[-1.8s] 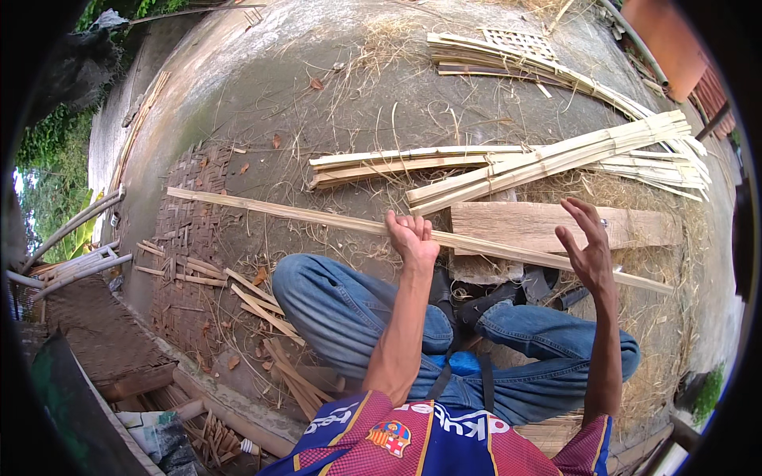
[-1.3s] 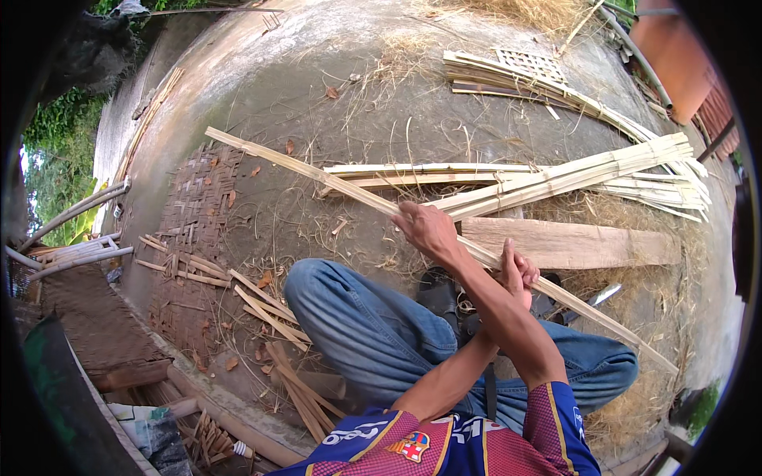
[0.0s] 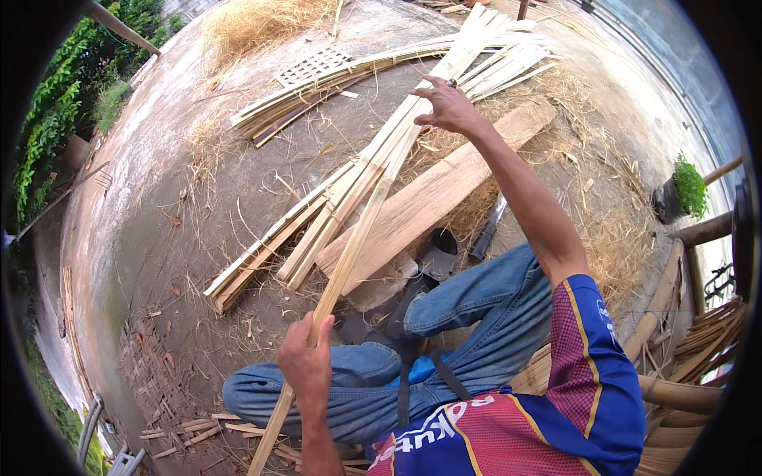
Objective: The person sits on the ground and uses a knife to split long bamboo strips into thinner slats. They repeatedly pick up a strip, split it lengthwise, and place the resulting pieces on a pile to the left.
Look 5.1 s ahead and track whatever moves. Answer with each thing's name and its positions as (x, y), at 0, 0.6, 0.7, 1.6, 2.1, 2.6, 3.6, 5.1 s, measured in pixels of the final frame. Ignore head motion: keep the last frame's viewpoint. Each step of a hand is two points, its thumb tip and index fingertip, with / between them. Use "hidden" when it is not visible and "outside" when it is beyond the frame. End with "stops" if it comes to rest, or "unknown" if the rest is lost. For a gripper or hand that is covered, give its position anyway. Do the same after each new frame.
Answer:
long narrow stack of bamboo slats: (363, 226) (378, 227) (377, 234) (401, 217) (404, 222) (410, 219) (404, 223) (413, 201)
left hand: (327, 323)/(313, 321) (374, 274)/(354, 260) (358, 304)/(329, 286) (375, 312)/(390, 321) (377, 302)/(401, 315) (391, 301)/(412, 310) (386, 297)/(412, 298) (410, 306)/(415, 328)
right hand: (412, 126)/(412, 103) (365, 254)/(352, 263) (372, 244)/(359, 252) (398, 247)/(384, 258) (396, 246)/(391, 254) (406, 245)/(405, 241) (402, 242)/(396, 248) (422, 255)/(420, 249)

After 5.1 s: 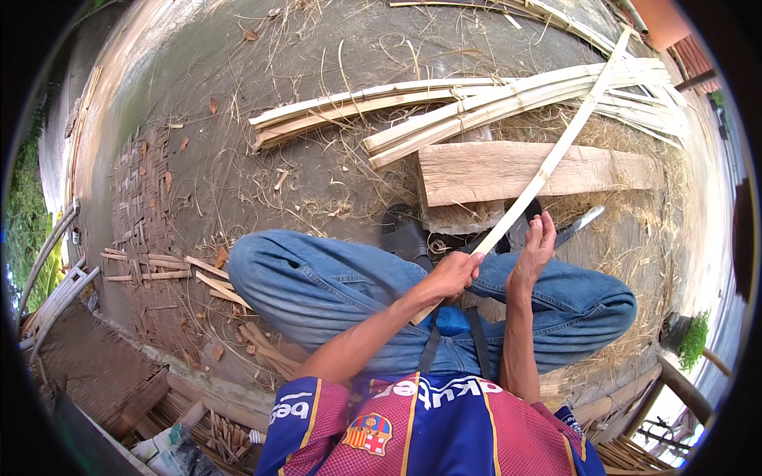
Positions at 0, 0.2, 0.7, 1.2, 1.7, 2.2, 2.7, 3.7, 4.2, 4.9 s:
long narrow stack of bamboo slats: (551, 163) (550, 155) (565, 146) (562, 155) (562, 154) (565, 141) (563, 148) (572, 161) (554, 166) (562, 152)
left hand: (483, 252)/(473, 276) (477, 269)/(477, 271) (485, 273)/(483, 281) (488, 277)/(488, 278) (493, 268)/(484, 290) (486, 279)/(486, 271) (485, 260)/(477, 274) (436, 301)/(427, 326) (451, 270)/(448, 287) (490, 216)/(481, 242)
right hand: (531, 216)/(527, 208) (404, 215)/(404, 212) (355, 196)/(355, 187) (342, 216)/(343, 219) (331, 183)/(329, 169) (337, 180)/(333, 175) (362, 198)/(358, 188) (545, 193)/(521, 184) (514, 193)/(497, 195) (531, 218)/(535, 213)

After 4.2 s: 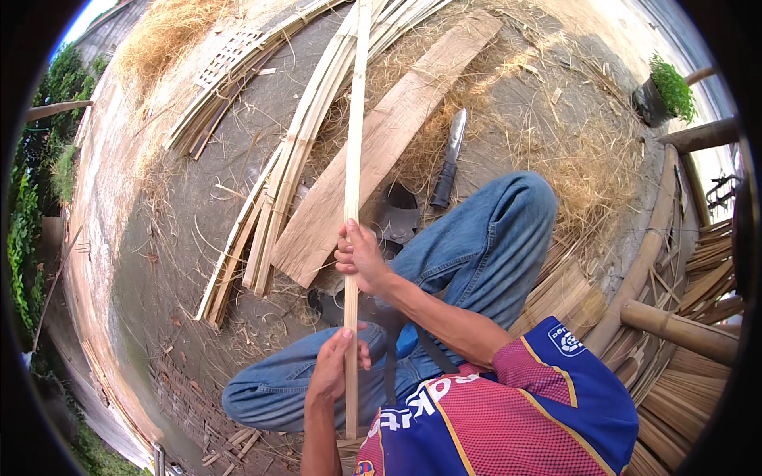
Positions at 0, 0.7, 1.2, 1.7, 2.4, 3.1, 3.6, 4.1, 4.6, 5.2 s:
long narrow stack of bamboo slats: (354, 167) (340, 155) (347, 144) (344, 147) (337, 146) (336, 168) (338, 164) (340, 166) (341, 158) (336, 175)
thin bamboo tying fiber: hidden hidden hidden hidden hidden hidden (425, 215) (544, 113) outside (378, 305)
left hand: (346, 325)/(365, 332) (329, 270)/(341, 292) (343, 254)/(356, 273) (339, 274)/(352, 290) (339, 276)/(352, 293) (338, 278)/(352, 294) (338, 276)/(351, 293) (340, 276)/(354, 293) (340, 274)/(354, 291) (345, 273)/(354, 276)
right hand: (350, 221)/(341, 235) (415, 196)/(415, 188) (478, 158)/(472, 157) (469, 144)/(472, 147) (429, 101)/(431, 103) (466, 98)/(474, 100) (425, 213)/(439, 218) (545, 89)/(531, 86) unknown

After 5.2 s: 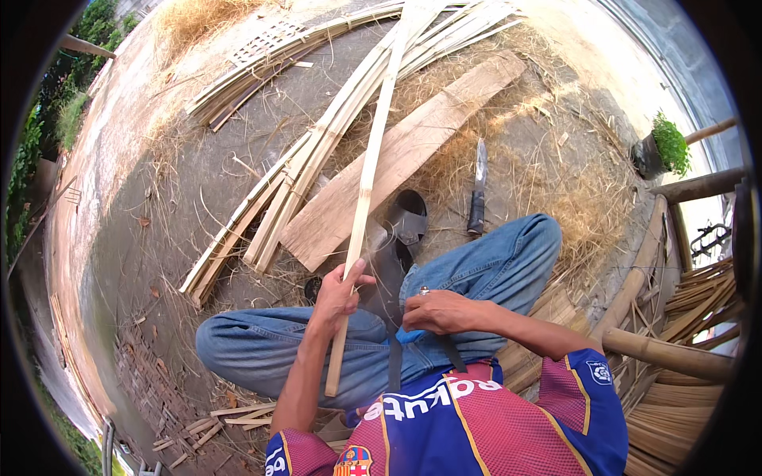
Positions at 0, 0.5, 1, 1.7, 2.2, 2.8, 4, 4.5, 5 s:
long narrow stack of bamboo slats: (369, 167) (367, 175) (368, 177) stops
thin bamboo tying fiber: (387, 297) (390, 320) (397, 261) (384, 280) (379, 262) (375, 274) (444, 221) (369, 271) (368, 260)
left hand: (360, 261)/(365, 268) (368, 271)/(360, 273) (363, 280)/(365, 273) (370, 280)/(368, 276) (374, 281)/(371, 280) (371, 273)/(368, 277) (352, 262)/(368, 267) (356, 266)/(367, 269) (361, 265)/(368, 271)
right hand: (416, 332)/(414, 329) (416, 344)/(414, 346) (423, 257)/(430, 256) (384, 254)/(367, 237) (398, 255)/(399, 252) (385, 286)/(380, 279) (515, 154)/(514, 144) (369, 275)/(366, 274) (377, 254)/(375, 252)

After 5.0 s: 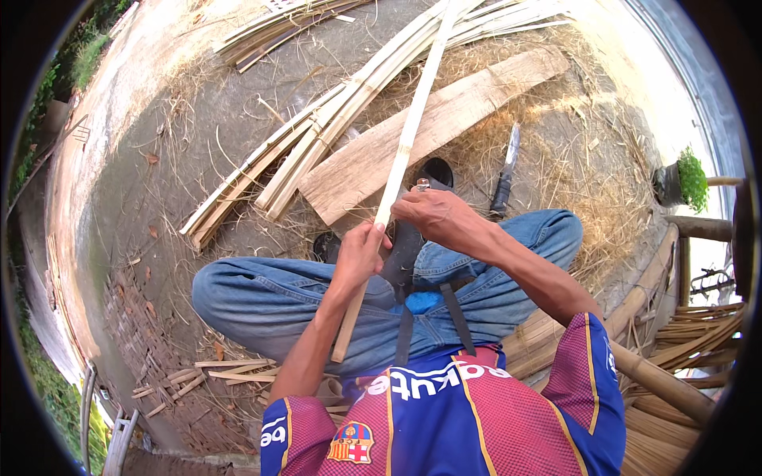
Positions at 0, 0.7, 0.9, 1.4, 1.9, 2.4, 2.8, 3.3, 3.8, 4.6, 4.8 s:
long narrow stack of bamboo slats: (406, 140) (366, 93) (354, 93) (354, 105) (356, 104) (360, 100) (399, 114) (411, 131) (406, 134) stops
large knife with black handle: (506, 171) (506, 171) (496, 170) (479, 196) (411, 206) (462, 196) (487, 189) stops
thin bamboo tying fiber: (391, 221) (380, 149) (370, 167) (374, 169) (377, 167) (371, 168) (406, 202) (388, 225) (369, 219) (382, 231) (379, 223)
left hand: (381, 226)/(386, 234) (336, 137)/(342, 149) (320, 154)/(325, 165) (326, 158)/(333, 167) (330, 155)/(334, 164) (333, 148)/(343, 158) (367, 197)/(380, 205) (385, 231)/(385, 214) (386, 237)/(391, 234) (386, 231)/(388, 222) (383, 231)/(383, 226)
right hand: (404, 216)/(402, 214) (516, 160)/(523, 166) (486, 187)/(500, 192) (462, 225)/(462, 230) (406, 257)/(418, 236) (448, 216)/(463, 211) (437, 204)/(439, 182) (404, 227)/(403, 226) (393, 227)/(392, 224) (398, 239)/(409, 235) (375, 218)/(383, 223)

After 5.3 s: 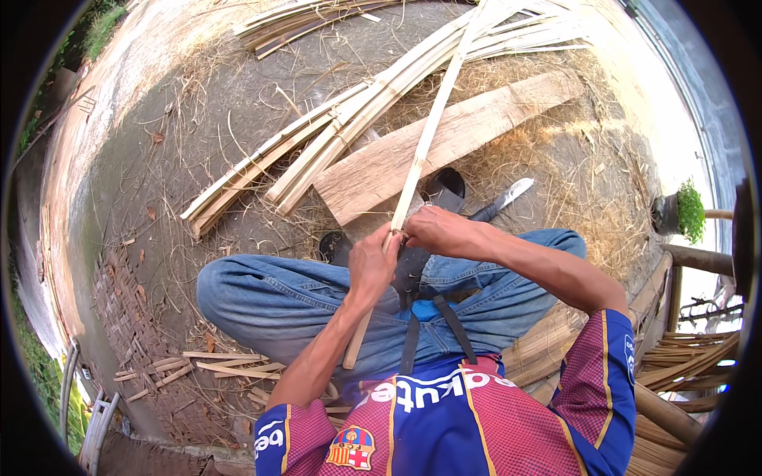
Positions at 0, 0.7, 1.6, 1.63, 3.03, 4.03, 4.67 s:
long narrow stack of bamboo slats: (424, 148) (422, 144) (448, 152) (446, 152) (460, 145) (462, 150) (468, 141)
thin bamboo tying fiber: (395, 232) (385, 232) (401, 238) (401, 238) (417, 246) (427, 238) (422, 250)
left hand: (401, 236)/(400, 229) (406, 245)/(401, 250) (408, 230)/(404, 234) (408, 229)/(406, 234) (415, 226)/(416, 226) (425, 226)/(425, 235) (421, 229)/(416, 233)
right hand: (411, 242)/(413, 237) (384, 215)/(389, 209) (433, 166)/(445, 171) (433, 167)/(445, 171) (457, 154)/(454, 150) (435, 234)/(441, 233) (432, 260)/(437, 259)

